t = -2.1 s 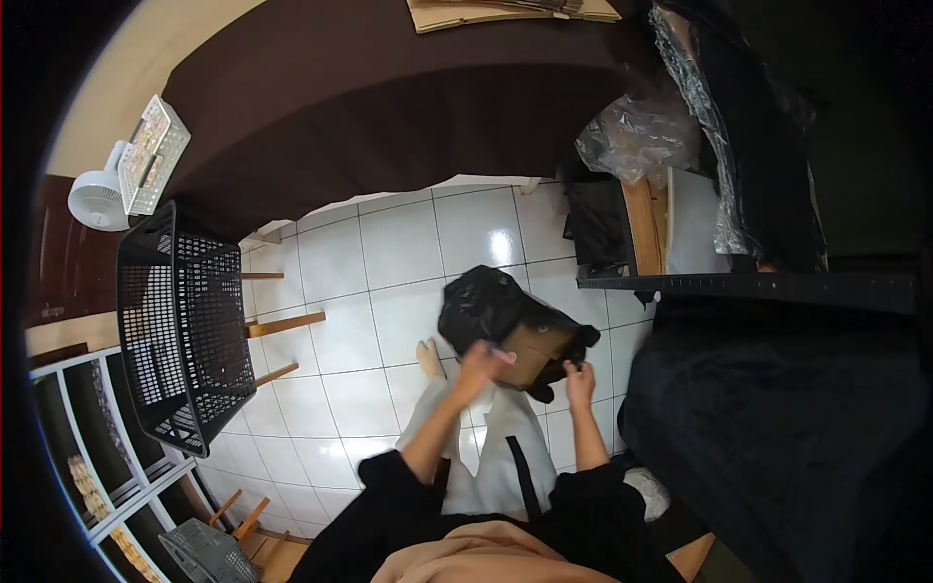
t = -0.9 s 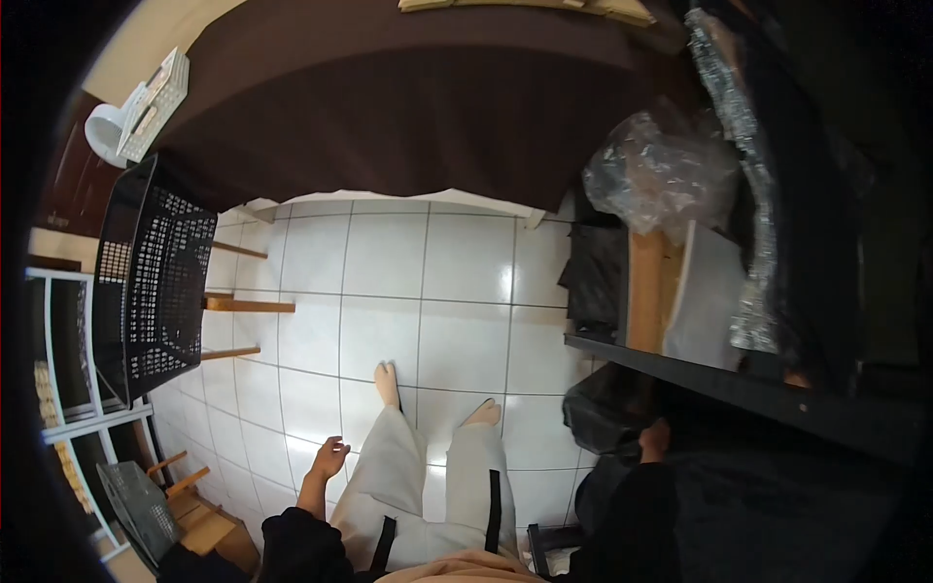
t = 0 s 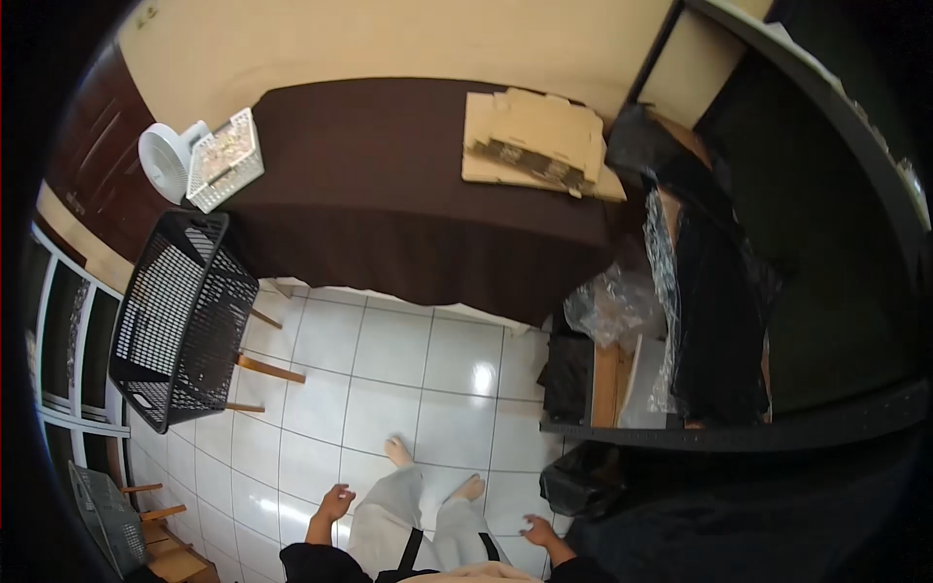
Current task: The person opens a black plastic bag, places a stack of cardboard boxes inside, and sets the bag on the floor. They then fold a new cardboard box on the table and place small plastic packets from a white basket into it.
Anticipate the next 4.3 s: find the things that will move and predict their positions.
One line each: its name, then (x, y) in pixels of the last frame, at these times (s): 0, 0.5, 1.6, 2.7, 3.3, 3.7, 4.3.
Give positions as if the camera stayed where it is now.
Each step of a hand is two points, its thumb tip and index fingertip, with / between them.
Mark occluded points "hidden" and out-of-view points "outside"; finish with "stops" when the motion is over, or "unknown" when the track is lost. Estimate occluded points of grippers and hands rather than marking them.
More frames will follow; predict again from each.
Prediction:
brown cardboard mailer box: (542, 125) (542, 125) (560, 162) (356, 166) (366, 166) (368, 178) (364, 177)
left hand: (354, 494)/(345, 487) (274, 455)/(271, 456) (362, 177)/(362, 171) (121, 78)/(119, 88) (247, 112)/(256, 115) (296, 169)/(283, 153) (317, 167)/(303, 146)
right hand: (515, 533)/(521, 516) (445, 393)/(447, 379) (525, 147)/(523, 140) (310, 163)/(303, 157) (309, 163)/(309, 158) (360, 152)/(386, 137) unknown

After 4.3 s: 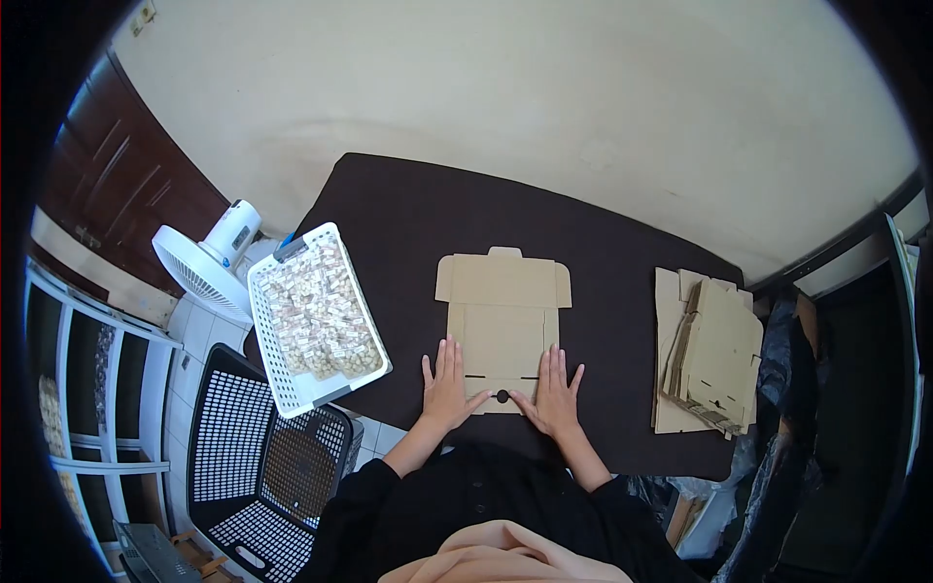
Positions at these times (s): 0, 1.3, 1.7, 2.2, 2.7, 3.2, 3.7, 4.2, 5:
brown cardboard mailer box: (503, 329) (502, 327) (503, 325) (502, 327) (502, 320) (502, 322) (506, 341) (503, 359) (504, 361)
left hand: (489, 392)/(457, 345) (451, 317)/(428, 282) (480, 317)/(460, 281) (477, 333)/(464, 295) (465, 378)/(455, 344) (462, 336)/(441, 315) (473, 373)/(436, 317) (458, 379)/(463, 340) (444, 363)/(456, 335)

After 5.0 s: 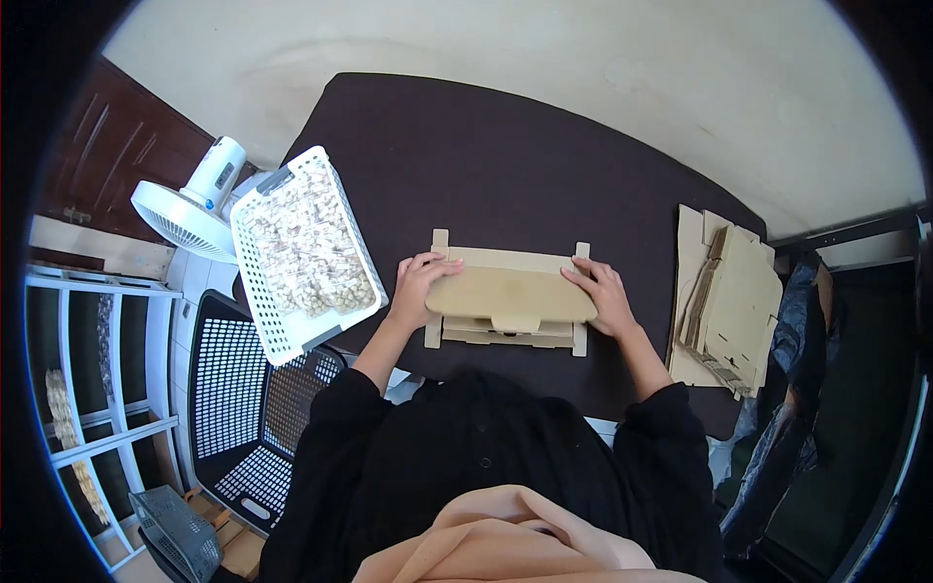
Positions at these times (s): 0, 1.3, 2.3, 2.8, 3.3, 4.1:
brown cardboard mailer box: (512, 294) (509, 252) (504, 282) (501, 275) (485, 261) (505, 265)
left hand: (445, 296)/(459, 265) (494, 315)/(478, 263) (478, 336)/(469, 296) (442, 376)/(433, 336) (380, 390)/(375, 368) (445, 339)/(449, 313)
right hand: (575, 298)/(566, 271) (572, 231)/(580, 232) (544, 277)/(519, 252) (557, 232)/(544, 190) (464, 306)/(461, 278) (555, 349)/(579, 321)

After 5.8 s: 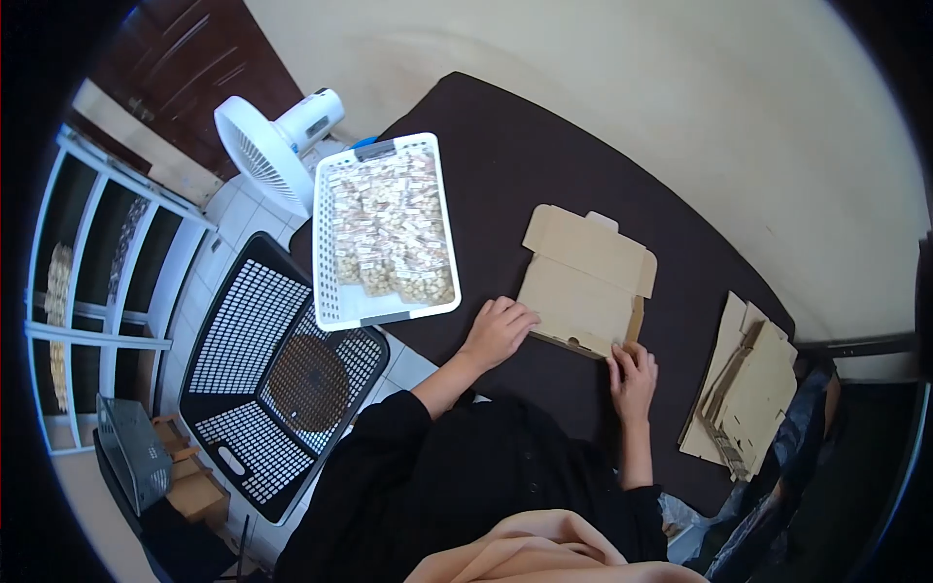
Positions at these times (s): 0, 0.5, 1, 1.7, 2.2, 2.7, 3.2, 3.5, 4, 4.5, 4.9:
brown cardboard mailer box: (586, 283) (585, 279) (561, 281) stops
small clear packet of white pieces: hidden hidden hidden (389, 278) (470, 320) (496, 314) stops
small clear packet of white pieces: hidden hidden hidden hidden hidden (417, 265) (470, 270) (492, 285) (483, 289) (486, 292) (375, 226)
left hand: (528, 329)/(535, 321) (527, 341)/(527, 334) (488, 346)/(495, 334) (402, 284)/(399, 275) (442, 311)/(442, 297) (425, 278)/(409, 249) (439, 252)/(430, 213) (463, 264)/(462, 222) (461, 260)/(470, 231) (463, 250)/(476, 225) (345, 217)/(348, 215)
right hand: (612, 361)/(618, 348) (593, 362)/(594, 353) (559, 365)/(559, 360) (520, 359)/(533, 327) (475, 329)/(482, 306) (497, 311)/(517, 286) (484, 290)/(503, 247) (493, 298)/(503, 276) (470, 274)/(473, 257) (496, 267)/(501, 246) (439, 262)/(432, 246)

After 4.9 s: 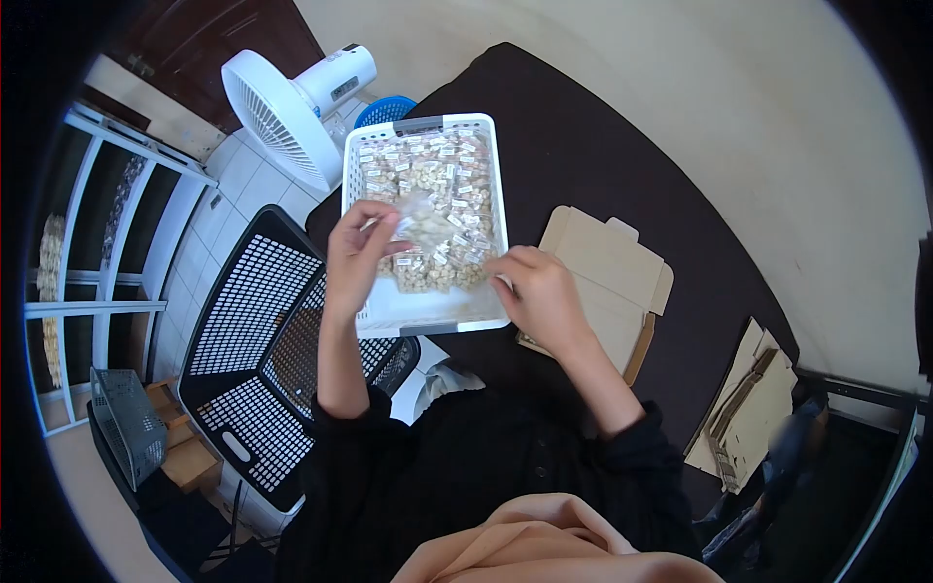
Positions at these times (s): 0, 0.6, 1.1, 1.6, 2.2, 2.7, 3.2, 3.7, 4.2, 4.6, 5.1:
small clear packet of white pieces: (423, 224) (401, 252) (431, 281) (474, 263) (474, 263) (474, 263) hidden hidden hidden hidden hidden
small clear packet of white pieces: (469, 268) (470, 261) (464, 276) (585, 314) (573, 330) (578, 341) stops
small clear packet of white pieces: hidden hidden hidden (433, 270) (438, 271) (458, 297) (526, 333) (545, 358) (561, 348) (573, 361) (572, 354)
left hand: (394, 219)/(398, 216) (351, 256)/(353, 255) (409, 282)/(408, 277) (449, 260)/(454, 238) (445, 280)/(446, 256) (465, 287)/(461, 280) (525, 326)/(511, 246) (523, 349)/(525, 263) (542, 355)/(543, 271) (560, 368)/(568, 301) (557, 369)/(558, 318)
right hand: (502, 280)/(497, 263) (455, 309)/(470, 283) (463, 299)/(466, 284) (584, 320)/(586, 315) (572, 345)/(577, 338) (545, 351)/(547, 340) (522, 379)/(516, 368) (562, 396)/(556, 386) (581, 356)/(582, 347) (576, 379)/(572, 374) (580, 376)/(584, 365)

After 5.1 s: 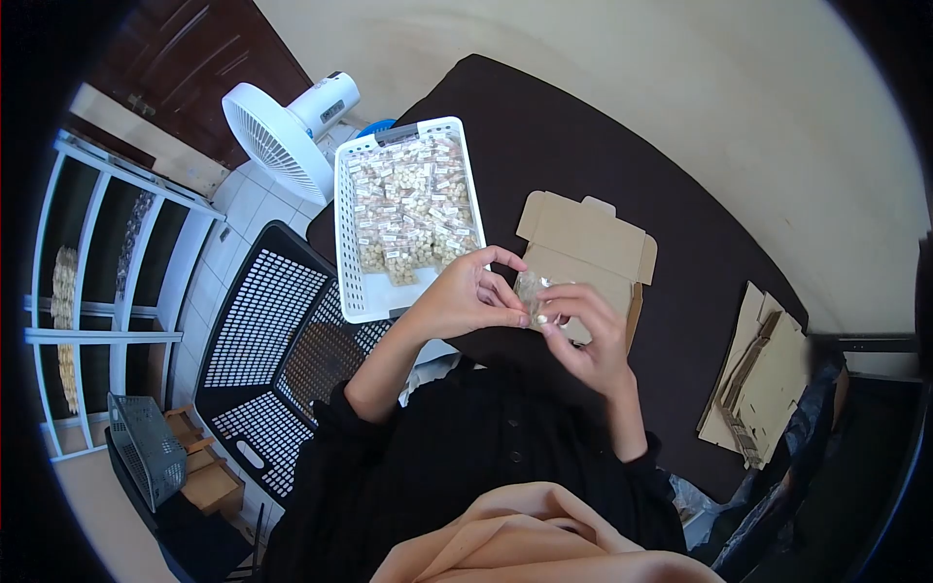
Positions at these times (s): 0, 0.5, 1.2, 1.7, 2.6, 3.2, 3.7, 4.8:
small clear packet of white pieces: (534, 299) (519, 356) (511, 388) (516, 394) (526, 379) (535, 374) (547, 347) (547, 339)
left hand: (525, 319)/(524, 274) (510, 365)/(521, 343) (511, 384)/(520, 385) (513, 384)/(522, 386) (519, 383)/(512, 382) (531, 358)/(530, 364) (538, 325)/(537, 325) (544, 326)/(544, 320)
right hand: (547, 322)/(546, 308) (528, 371)/(524, 356) (521, 397)/(518, 385) (525, 401)/(522, 388) (536, 389)/(538, 376) (549, 369)/(555, 350) (570, 331)/(567, 327) (557, 328)/(559, 324)

